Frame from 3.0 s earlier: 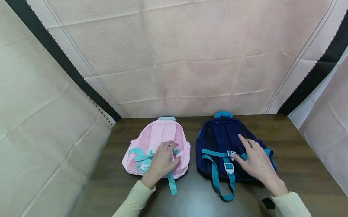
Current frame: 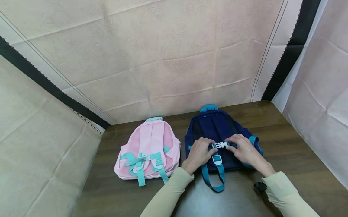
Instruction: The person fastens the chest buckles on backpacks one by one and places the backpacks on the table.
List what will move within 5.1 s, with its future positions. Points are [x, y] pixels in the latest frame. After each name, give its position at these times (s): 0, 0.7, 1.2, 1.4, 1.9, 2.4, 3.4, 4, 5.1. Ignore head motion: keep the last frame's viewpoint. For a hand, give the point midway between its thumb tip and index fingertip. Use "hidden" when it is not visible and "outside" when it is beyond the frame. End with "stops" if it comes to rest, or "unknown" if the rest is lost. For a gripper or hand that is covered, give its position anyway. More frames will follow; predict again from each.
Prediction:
left hand: [215, 146] [216, 146] [216, 145] [216, 146] [207, 147] [190, 149] [143, 152] stops
right hand: [224, 145] [223, 144] [221, 145] [221, 145] [219, 145] [203, 141] [159, 152] [149, 157] [151, 151]

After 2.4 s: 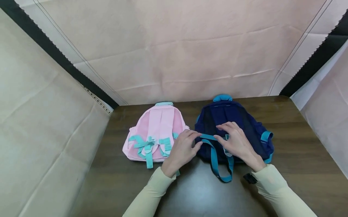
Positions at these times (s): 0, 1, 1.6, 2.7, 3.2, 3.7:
left hand: [201, 139] [152, 138] stops
right hand: [215, 132] [169, 139] [158, 143] [160, 138] stops

